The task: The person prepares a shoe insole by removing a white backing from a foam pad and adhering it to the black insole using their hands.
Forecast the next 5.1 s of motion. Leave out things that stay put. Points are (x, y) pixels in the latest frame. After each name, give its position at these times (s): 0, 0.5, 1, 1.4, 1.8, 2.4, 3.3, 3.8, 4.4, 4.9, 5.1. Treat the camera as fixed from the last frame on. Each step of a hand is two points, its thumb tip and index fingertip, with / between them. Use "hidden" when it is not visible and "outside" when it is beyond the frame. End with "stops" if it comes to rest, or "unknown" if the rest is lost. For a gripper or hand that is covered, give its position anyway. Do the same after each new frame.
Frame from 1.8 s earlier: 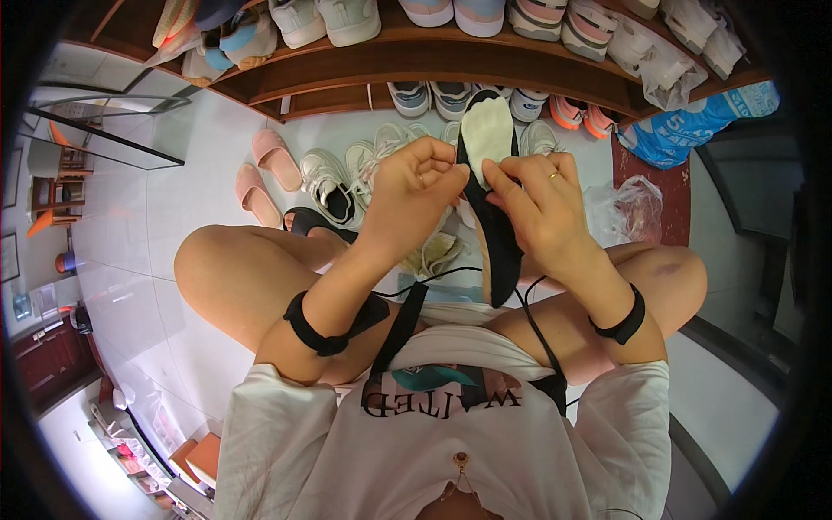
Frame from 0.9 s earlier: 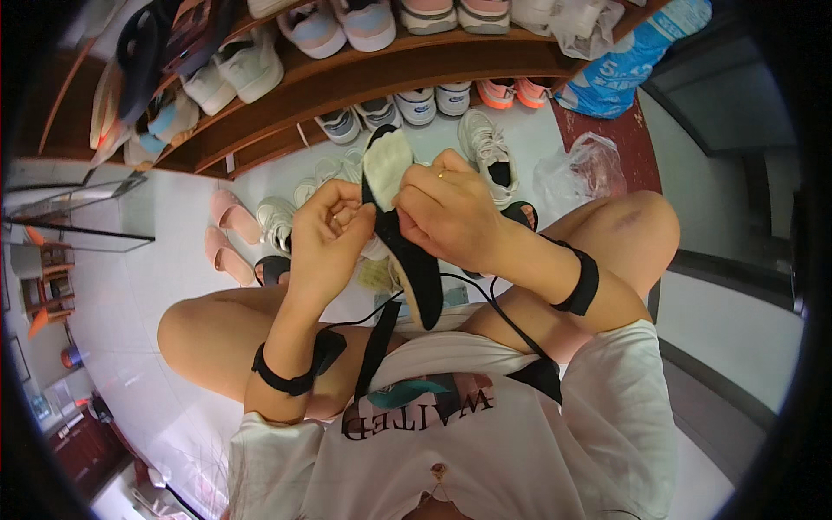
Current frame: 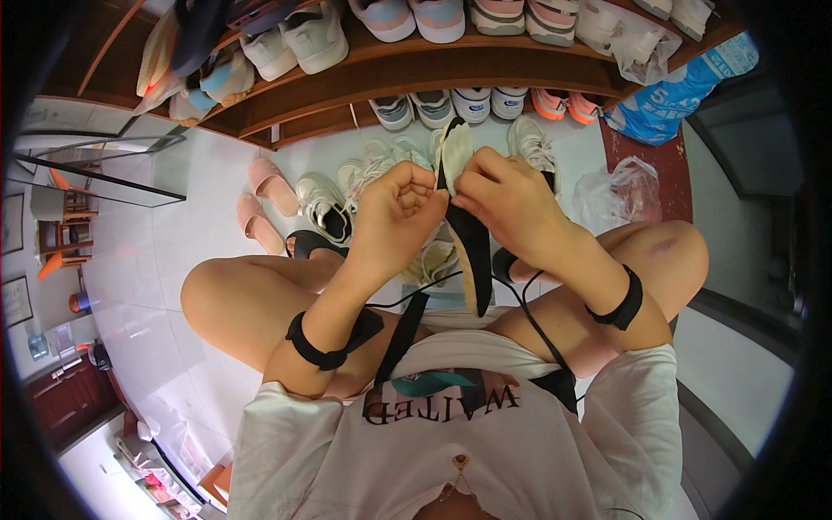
black shoe insole: (465, 224) (464, 211) (467, 206) (454, 200) (457, 194) (462, 196) (461, 195) (460, 185) (464, 195) (458, 187) (464, 191)
cream foam pad: (456, 153) (448, 150) (452, 144) (435, 139) (434, 135) (446, 135) (441, 137) (435, 130) (434, 135) stops
left hand: (445, 198)/(440, 190) (434, 191)/(430, 186) (440, 187)/(432, 183) (434, 185)/(429, 177) (429, 178)/(425, 173) (446, 186)/(438, 180) (431, 183)/(426, 177) (435, 174)/(428, 171) (432, 177)/(434, 169) (405, 172)/(401, 174) (409, 176)/(408, 174)
right hand: (466, 198)/(472, 190) (478, 170)/(462, 173) (487, 174)/(464, 150) (484, 211)/(447, 164) (487, 194)/(463, 165) (473, 188)/(472, 177) (491, 155)/(481, 145) (497, 177)/(468, 121) (512, 193)/(452, 127) (539, 108)/(532, 102) (617, 140)/(615, 140)

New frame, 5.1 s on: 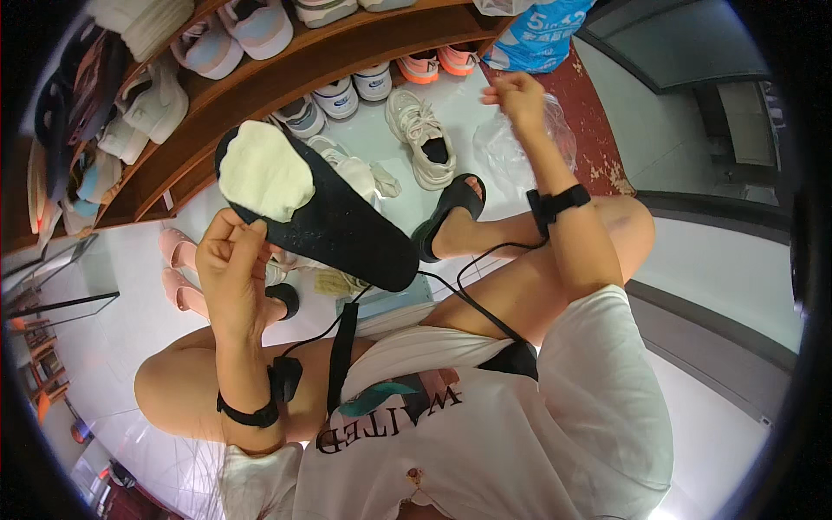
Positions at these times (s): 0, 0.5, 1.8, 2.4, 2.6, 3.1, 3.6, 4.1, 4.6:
black shoe insole: (322, 211) (328, 208) (326, 209) (325, 220) (315, 223) (315, 224) (300, 215) (305, 213) (291, 205)
cream foam pad: (265, 170) (275, 169) (279, 175) (291, 181) (277, 185) (276, 185) (259, 176) (272, 168) (263, 143)
clear plastic bag: (523, 146) (522, 147) (530, 145) (529, 143) (519, 136) (520, 136) (530, 135) (473, 128) (473, 128)
left hand: (261, 221)/(259, 219) (269, 215)/(268, 213) (271, 217)/(270, 211) (292, 226)/(287, 227) (280, 228)/(276, 231) (281, 229)/(277, 232) (266, 222)/(261, 223) (285, 220)/(272, 209) (280, 206)/(266, 189)
right hand: (498, 80)/(496, 80) (555, 130)/(561, 132) (487, 156)/(490, 152) (485, 153)/(491, 140) (479, 147)/(491, 130) (471, 148)/(493, 133) (509, 91)/(506, 91) (305, 175)/(295, 151) (271, 183)/(276, 174)

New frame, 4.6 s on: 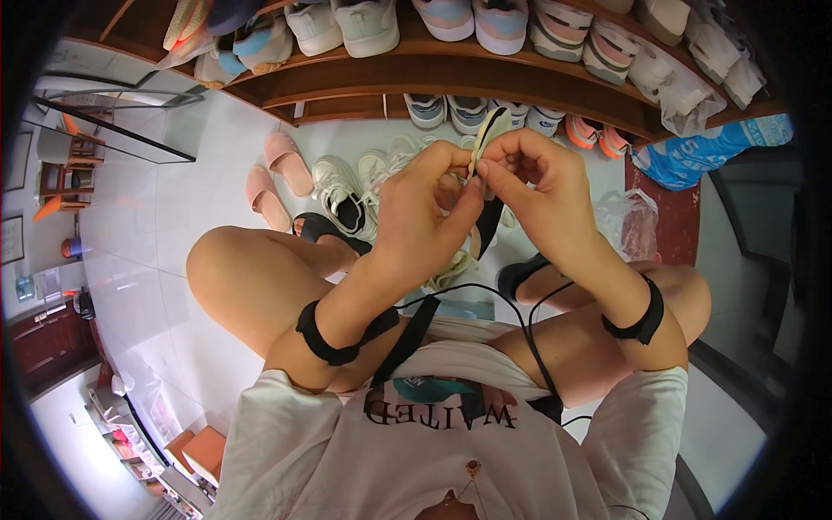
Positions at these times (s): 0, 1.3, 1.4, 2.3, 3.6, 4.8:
black shoe insole: (489, 195) (500, 190) (496, 182) (502, 196) (488, 138) (496, 166)
cream foam pad: (495, 131) (501, 124) (501, 123) (490, 140) hidden (492, 186)
left hand: (477, 189)/(473, 169) (478, 171)/(477, 158) (479, 172)/(478, 160) (471, 167)/(468, 159) (469, 184)/(476, 160) (478, 179)/(478, 170)
right hand: (486, 167)/(489, 163) (493, 162)/(499, 154) (497, 161)/(502, 154) (506, 145)/(503, 141) (497, 151)/(505, 179) (507, 154)/(501, 167)

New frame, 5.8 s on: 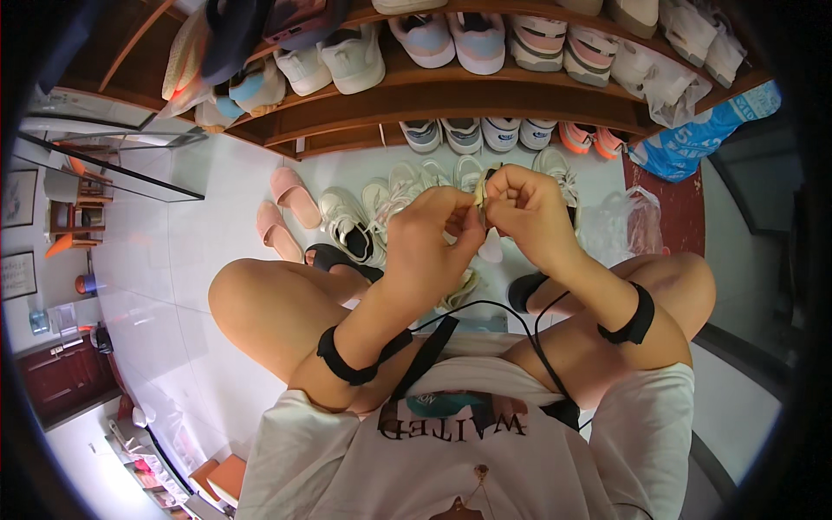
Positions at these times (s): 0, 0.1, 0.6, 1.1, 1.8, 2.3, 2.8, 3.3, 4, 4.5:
black shoe insole: (485, 201) (486, 215) (482, 208) (485, 203) (489, 223) (481, 209) (469, 201) (490, 232) (494, 214) (494, 182)
cream foam pad: hidden hidden hidden hidden (488, 225) (485, 219) (490, 227) (495, 234) (491, 228) (468, 203)
small cream backing strip: hidden hidden hidden hidden hidden hidden hidden hidden (501, 195) (578, 144)
left hand: (473, 217)/(469, 205) (472, 215)/(470, 204) (467, 205)/(466, 201) (474, 226)/(470, 214) (467, 215)/(468, 203) (468, 216)/(468, 207) (475, 212)/(472, 212) (478, 211)/(480, 212) (465, 204)/(468, 205) (421, 198)/(420, 195)
right hand: (484, 211)/(489, 208) (484, 212)/(490, 206) (485, 203)/(485, 201) (485, 224)/(494, 218) (501, 213)/(503, 200) (490, 196)/(494, 203) (491, 211)/(495, 207) (492, 205)/(494, 211) (513, 185)/(511, 193) (606, 149)/(603, 155)

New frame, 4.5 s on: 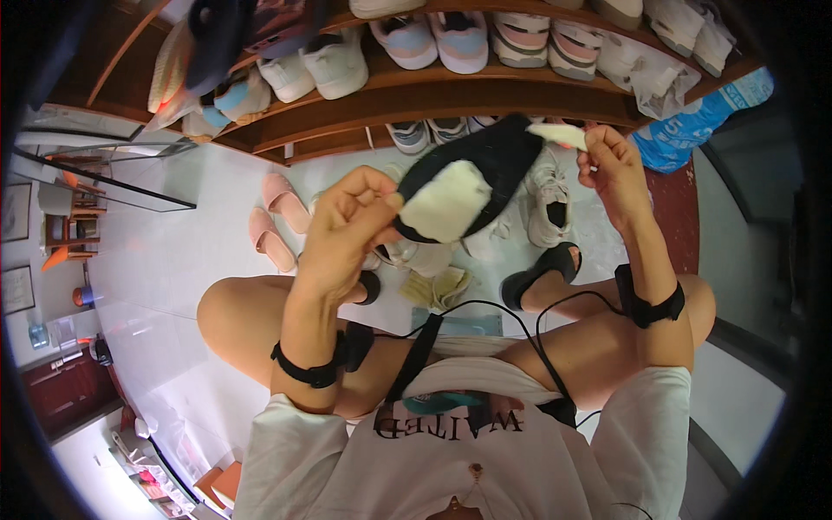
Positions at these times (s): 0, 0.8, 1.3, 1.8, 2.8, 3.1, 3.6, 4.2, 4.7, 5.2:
black shoe insole: (471, 178) (445, 193) (450, 185) (441, 192) (412, 198) (389, 196) (413, 198) (409, 210) (407, 232) (397, 235)
cream foam pad: (445, 201) (427, 210) (429, 206) (428, 212) (421, 219) (409, 218) (427, 218) (416, 225) (413, 235) (409, 245)
left hand: (397, 199)/(395, 196) (386, 206)/(387, 209) (395, 200)/(395, 201) (390, 212)/(391, 208) (410, 245)/(406, 246) (409, 241)/(404, 238) (409, 251)/(404, 245) (393, 247)/(388, 241) (410, 251)/(386, 255) (382, 235)/(384, 261)
right hand: (588, 138)/(586, 144) (623, 208)/(627, 201) (568, 230)/(570, 228) (587, 221)/(591, 224) (426, 261)/(436, 252) (426, 255)/(435, 254) (449, 239)/(456, 239) (422, 261)/(437, 258) (409, 250)/(420, 257) (414, 244)/(420, 264)

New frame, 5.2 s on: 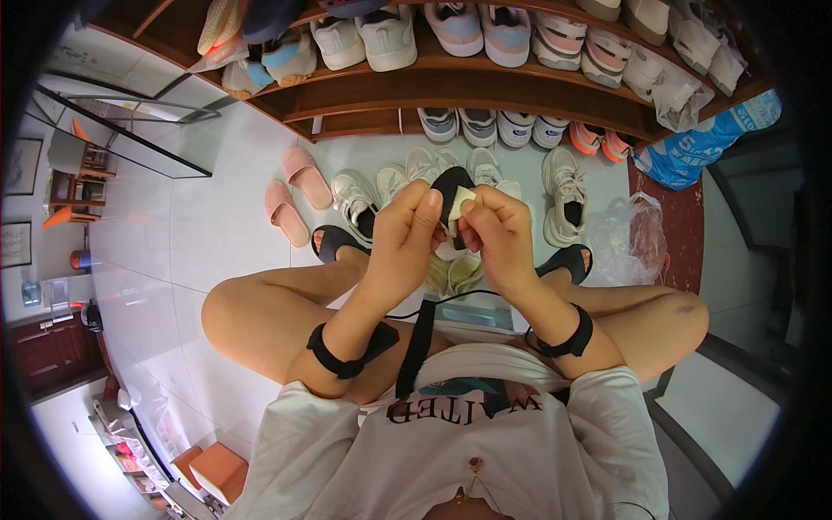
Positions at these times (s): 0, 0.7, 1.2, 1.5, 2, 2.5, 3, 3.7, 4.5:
black shoe insole: (450, 198) (439, 175) (443, 182) (438, 185) (453, 185) (435, 176) (435, 172) (353, 120) (472, 156)
cream foam pad: (460, 208) (458, 189) (457, 192) (454, 191) (463, 192) (463, 186) (472, 186) (657, 156) hidden
left hand: (437, 193)/(432, 222) (415, 173)/(432, 197) (423, 182)/(424, 209) (422, 186)/(420, 213) (446, 197)/(433, 219) (420, 171)/(433, 199) (403, 160)/(428, 188) (282, 134)/(297, 156) (437, 119)/(449, 127)
right hand: (464, 208)/(467, 229) (479, 185)/(477, 212) (466, 193)/(459, 206) (446, 211)/(455, 229) (450, 209)/(455, 229) (463, 193)/(464, 222) (487, 192)/(489, 215) (671, 172)/(661, 181) (640, 234)/(648, 238)

